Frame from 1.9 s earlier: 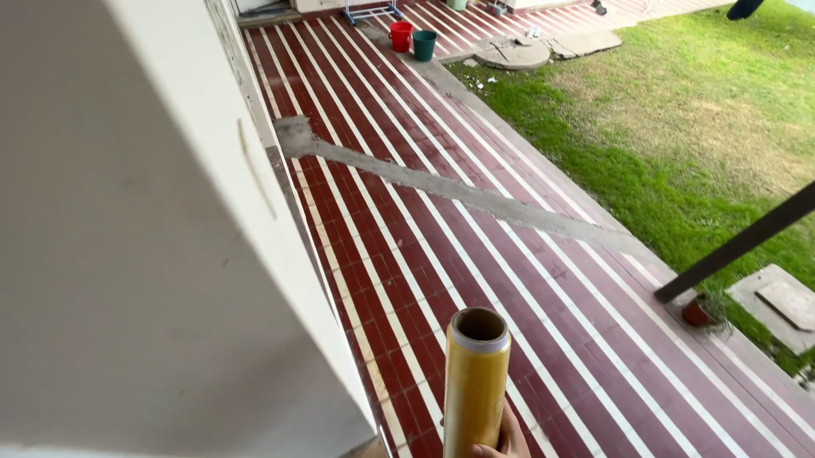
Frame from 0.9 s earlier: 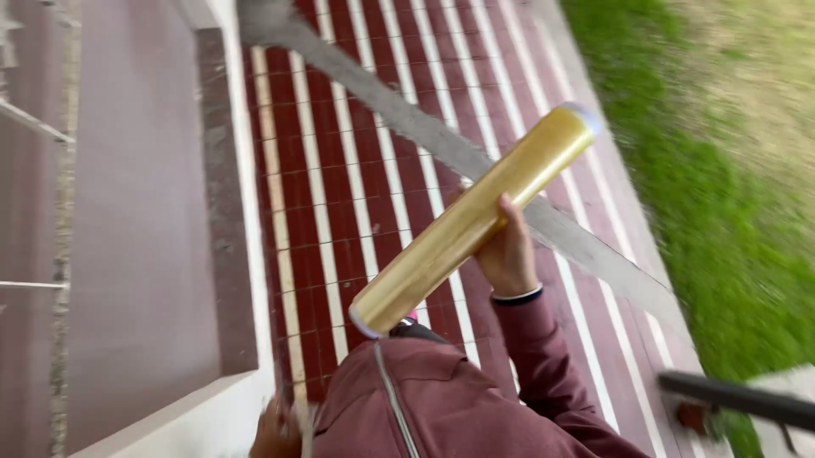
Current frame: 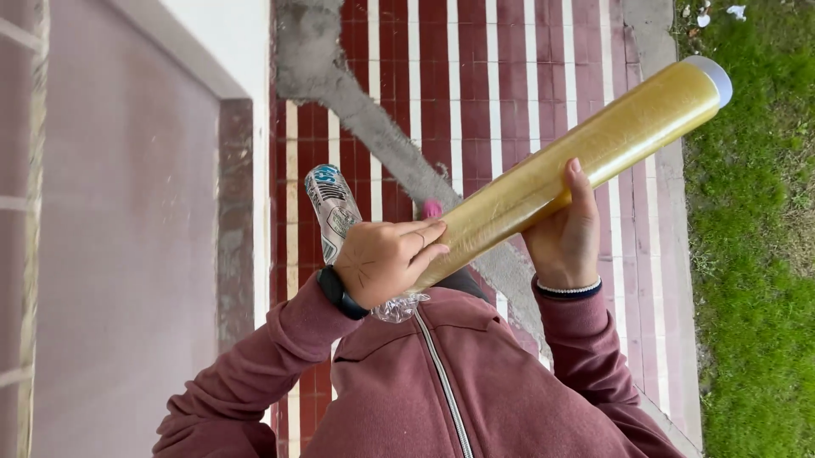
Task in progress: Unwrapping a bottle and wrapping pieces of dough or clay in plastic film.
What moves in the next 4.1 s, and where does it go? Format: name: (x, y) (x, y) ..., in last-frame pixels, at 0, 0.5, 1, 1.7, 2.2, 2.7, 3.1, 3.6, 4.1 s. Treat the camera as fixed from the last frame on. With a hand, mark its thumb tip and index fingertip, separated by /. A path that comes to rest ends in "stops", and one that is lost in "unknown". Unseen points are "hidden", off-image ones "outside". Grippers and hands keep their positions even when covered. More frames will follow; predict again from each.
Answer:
yellow roll of plastic film: (560, 176) outside outside outside outside outside outside outside outside
clear printed packaging sleeve: (344, 229) outside outside outside outside outside outside outside outside
left hand: (442, 244)/(446, 224) outside outside outside outside outside outside outside outside
right hand: (578, 165)/(550, 163) outside outside outside outside outside outside outside outside

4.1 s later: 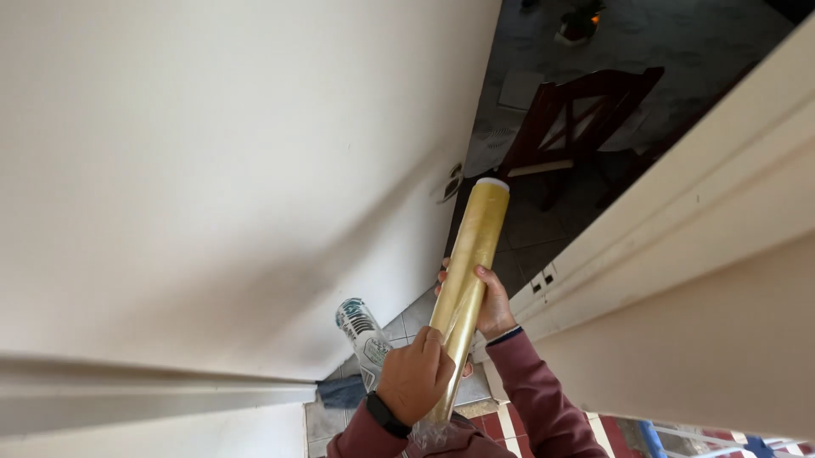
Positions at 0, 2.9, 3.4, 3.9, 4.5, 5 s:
yellow roll of plastic film: (463, 293) (250, 33) outside outside outside outside
clear printed packaging sleeve: (368, 346) hidden hidden outside outside outside
right hand: (478, 270)/(447, 261) (317, 51)/(279, 48) outside outside outside outside

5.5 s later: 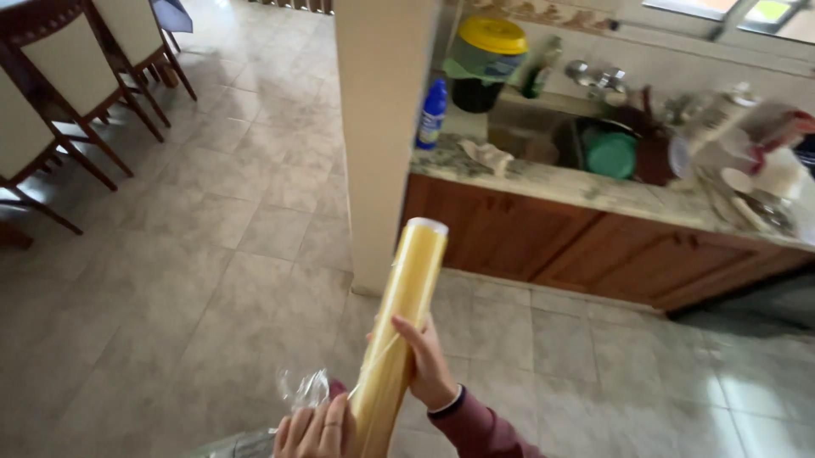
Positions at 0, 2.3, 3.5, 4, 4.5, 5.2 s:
yellow roll of plastic film: (395, 341) outside outside outside outside outside
clear printed packaging sleeve: (261, 439) outside outside outside outside outside
left hand: (341, 400)/(340, 394) outside outside outside outside outside
right hand: (396, 323)/(398, 314) outside outside outside outside outside

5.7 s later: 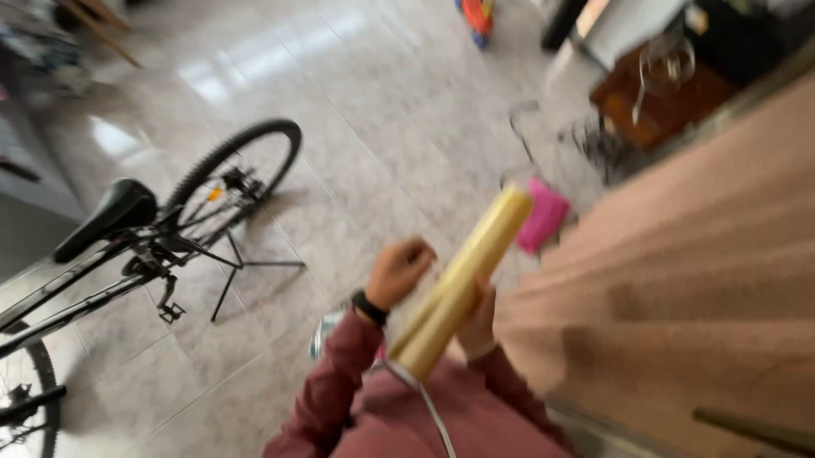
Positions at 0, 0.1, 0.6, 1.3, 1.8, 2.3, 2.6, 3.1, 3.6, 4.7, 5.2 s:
yellow roll of plastic film: (458, 282) (458, 260) (479, 111) outside outside outside outside outside outside outside outside
clear printed packaging sleeve: (329, 331) (325, 293) (328, 105) outside outside outside outside outside outside outside outside
left hand: (429, 257)/(432, 256) (416, 236)/(421, 236) (432, 151)/(435, 145) outside outside outside outside outside outside outside outside
right hand: (475, 280)/(467, 270) (479, 260)/(459, 251) (474, 139)/(462, 108) outside outside outside outside outside outside outside outside

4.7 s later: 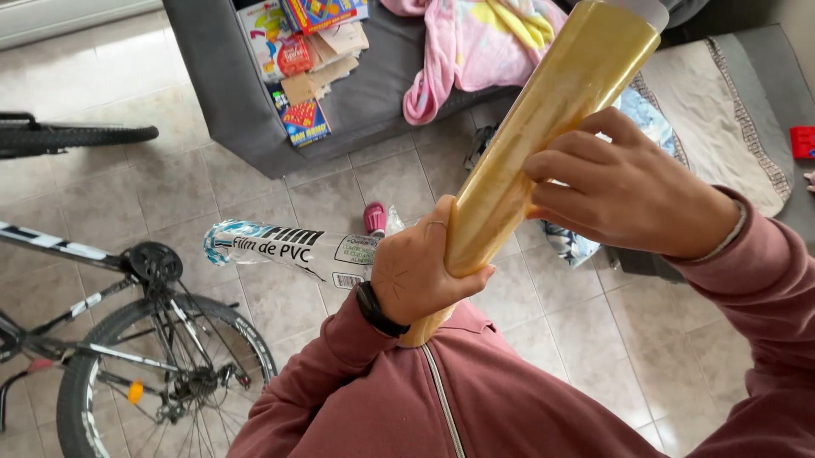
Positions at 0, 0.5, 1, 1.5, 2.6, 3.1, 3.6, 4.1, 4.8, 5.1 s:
yellow roll of plastic film: (525, 165) outside outside outside outside outside outside outside outside outside
clear printed packaging sleeve: (299, 251) outside outside outside hidden outside outside outside outside outside
left hand: (488, 269)/(457, 201) (462, 50)/outside outside outside outside outside outside outside outside outside
right hand: (530, 214)/(537, 189) outside outside outside outside outside outside outside outside outside

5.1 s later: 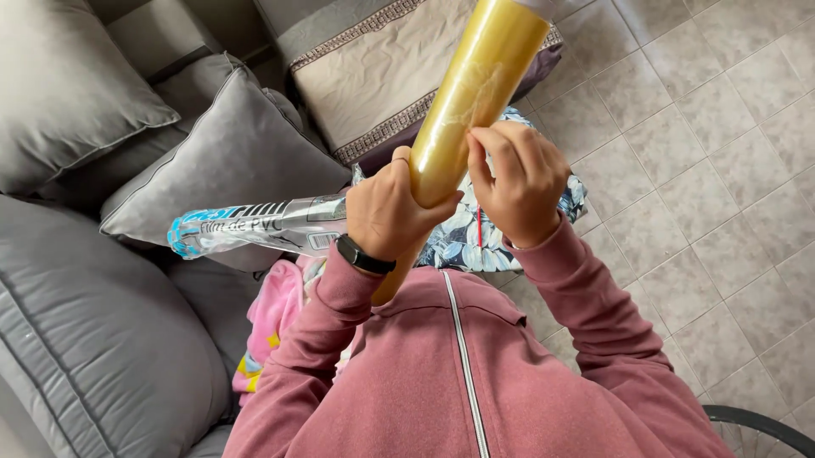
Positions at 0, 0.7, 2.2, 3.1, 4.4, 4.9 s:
yellow roll of plastic film: (452, 134) (476, 153) (432, 159) (451, 155) (404, 172) (412, 184)
clear printed packaging sleeve: (265, 229) (290, 217) hidden (348, 231) hidden hidden
left hand: (462, 203)/(407, 170) (472, 211)/(433, 175) (445, 204)/(420, 189) (448, 217)/(438, 175) (354, 179)/(424, 181) (386, 196)/(443, 172)
right hand: (471, 131)/(474, 127) (648, 72)/(644, 74) (483, 128)/(485, 131) (551, 92)/(555, 102) (572, 151)/(542, 171) (669, 214)/(631, 233)

